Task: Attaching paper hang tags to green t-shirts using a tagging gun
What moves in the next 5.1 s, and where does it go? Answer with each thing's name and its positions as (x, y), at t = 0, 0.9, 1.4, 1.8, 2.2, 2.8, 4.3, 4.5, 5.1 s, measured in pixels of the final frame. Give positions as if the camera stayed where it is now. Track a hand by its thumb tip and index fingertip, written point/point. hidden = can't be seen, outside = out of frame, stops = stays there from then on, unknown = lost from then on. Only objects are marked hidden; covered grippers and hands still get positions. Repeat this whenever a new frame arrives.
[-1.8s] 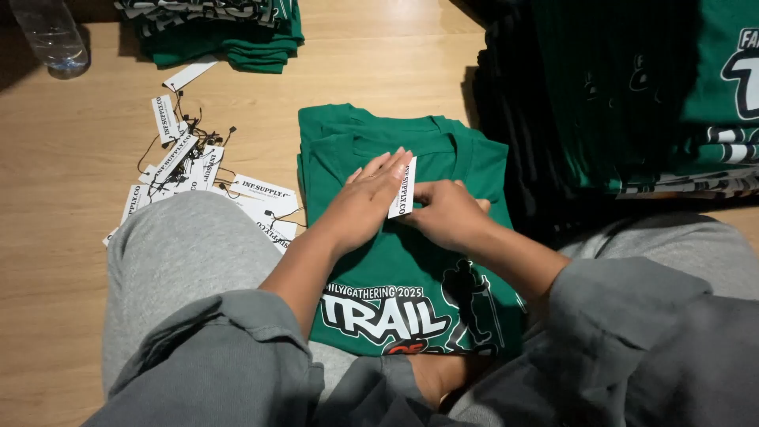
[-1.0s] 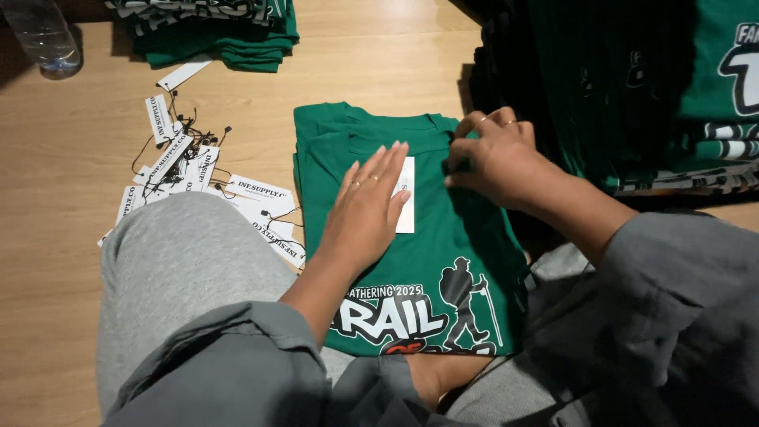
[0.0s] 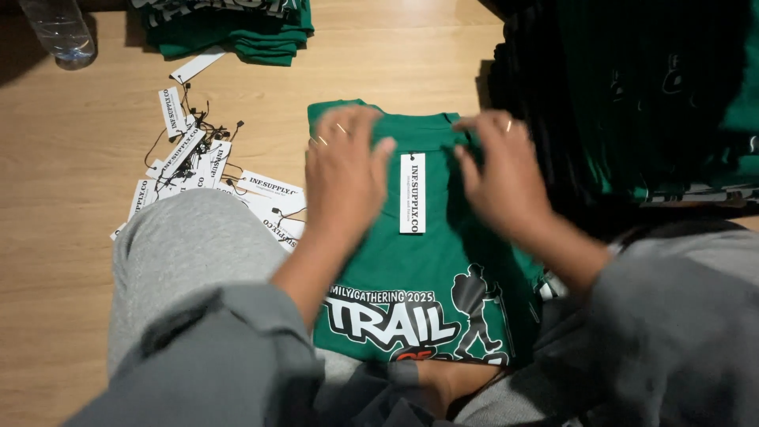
left hand: (389, 142)/(377, 115) (432, 215)/(418, 164) (430, 214)/(418, 163) (430, 212)/(418, 163) (423, 209)/(416, 163) (423, 207)/(415, 164) (425, 208)/(417, 166) (425, 207)/(417, 164) (445, 228)/(419, 167)
right hand: (460, 153)/(455, 131) (441, 220)/(426, 176) (455, 222)/(418, 181) (452, 228)/(412, 198) (412, 213)/(415, 202) (414, 210)/(421, 221) (425, 222)/(439, 203) (428, 216)/(439, 198) (436, 181)/(438, 137)

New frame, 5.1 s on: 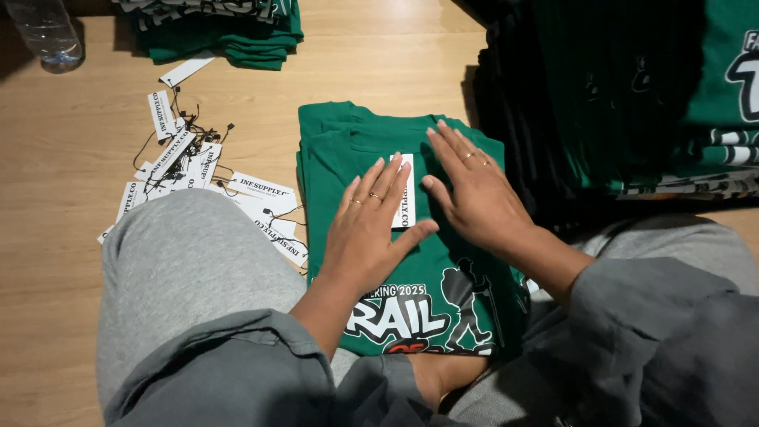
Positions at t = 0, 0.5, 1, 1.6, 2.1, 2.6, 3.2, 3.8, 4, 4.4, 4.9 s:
left hand: (435, 223)/(410, 165) (388, 170)/(376, 130) unknown

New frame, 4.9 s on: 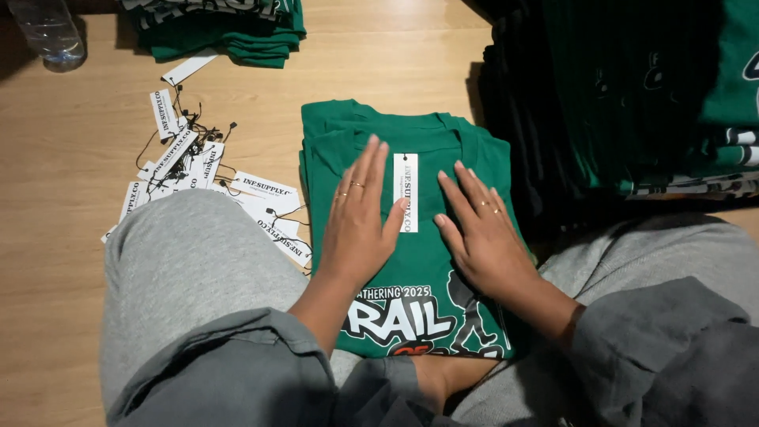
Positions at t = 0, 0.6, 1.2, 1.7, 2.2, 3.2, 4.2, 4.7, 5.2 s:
left hand: (404, 199)/(387, 146) (404, 204)/(366, 158) (407, 215)/(367, 171) (439, 264)/(402, 197) (427, 260)/(411, 204) (405, 232)/(411, 203) (408, 241)/(409, 196) (391, 242)/(377, 204) (389, 246)/(375, 205)
right hand: (437, 220)/(438, 178) (443, 228)/(446, 176) (450, 245)/(443, 201) (445, 279)/(436, 234) (448, 281)/(436, 239) (434, 266)/(418, 195) (451, 280)/(448, 224) (465, 266)/(464, 224) (469, 265)/(464, 229)

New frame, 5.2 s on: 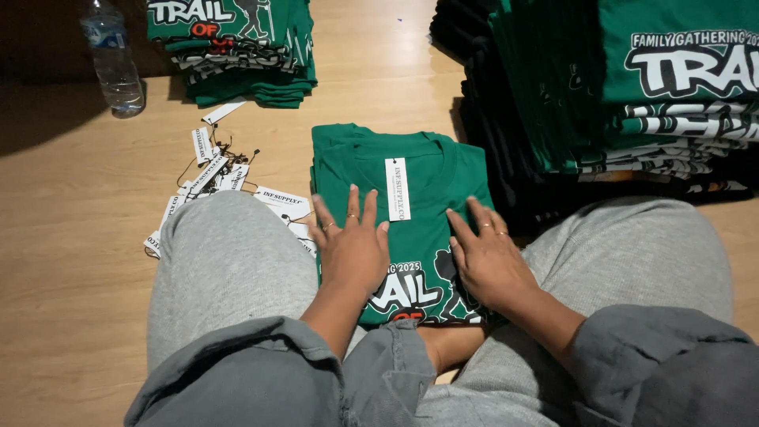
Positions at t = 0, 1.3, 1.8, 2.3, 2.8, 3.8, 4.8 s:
green printed t-shirt: (408, 230) (407, 233) (396, 219) (400, 219) (460, 89) (650, 14) (652, 18)
white paper hang tag: (397, 189) (397, 189) (379, 174) (370, 164) outside outside outside
left hand: (383, 226)/(371, 196) (350, 148)/(339, 142) (319, 123)/(316, 121) (327, 163)/(324, 123) outside outside outside
right hand: (452, 241)/(448, 214) (459, 167)/(449, 136) (425, 130)/(449, 134) (440, 163)/(452, 159) outside outside outside

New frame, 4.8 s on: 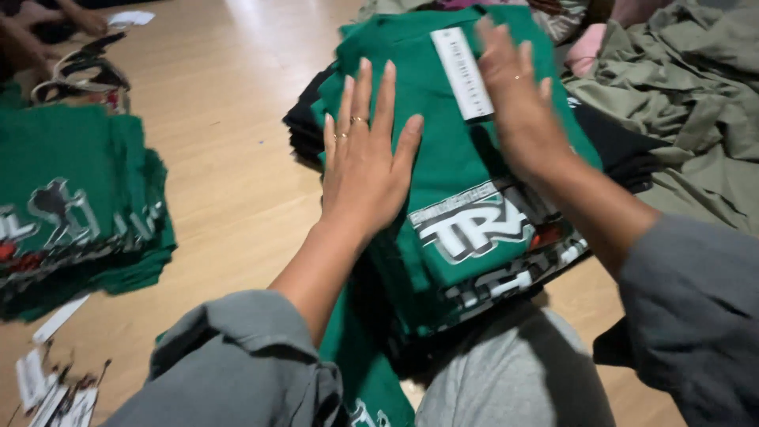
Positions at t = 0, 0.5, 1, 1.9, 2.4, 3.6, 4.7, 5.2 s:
green printed t-shirt: (457, 154) (468, 170) stops
white paper hang tag: hidden hidden hidden hidden hidden (122, 399) (160, 387) (152, 392)
left hand: (417, 120)/(390, 66) (282, 411)/(243, 371) (154, 410)/(169, 396) (129, 402)/(127, 397) outside/(28, 411) (112, 378)/(106, 388) (140, 390)/(119, 383) (166, 408)/(168, 416)
right hand: (490, 62)/(483, 21) (260, 409)/(241, 367) outside/(289, 383) stops

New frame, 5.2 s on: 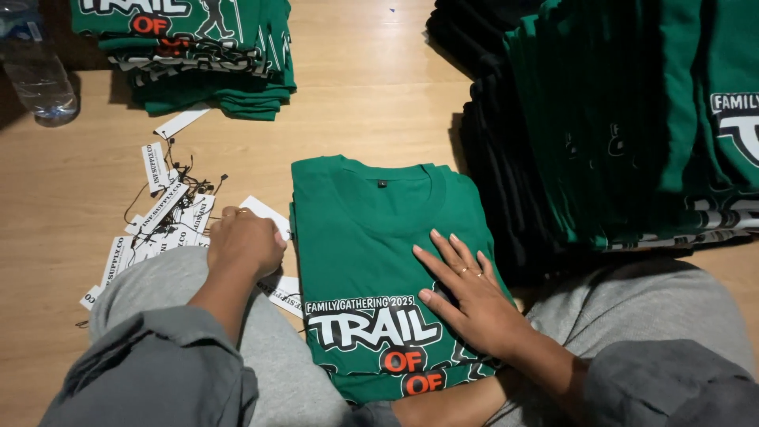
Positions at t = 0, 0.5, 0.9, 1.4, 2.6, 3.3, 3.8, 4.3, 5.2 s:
white paper hang tag: (266, 217) (276, 227) (308, 240) (331, 248) (322, 217) (311, 233) (304, 243) (305, 237) (306, 235)
left hand: (277, 235)/(273, 244) (269, 208)/(276, 201) (381, 247)/(378, 236) (399, 244)/(388, 228) (399, 229)/(399, 221) (362, 182)/(360, 190) (363, 176)/(361, 176) (371, 178)/(373, 179) (375, 186)/(379, 184)
right hand: (425, 293)/(415, 249) (425, 295)/(416, 250) (410, 283)/(408, 240) (398, 271)/(393, 242) (404, 223)/(408, 214) (380, 182)/(377, 177) (385, 178)/(384, 174) (386, 185)/(389, 177) (383, 188)/(388, 180)

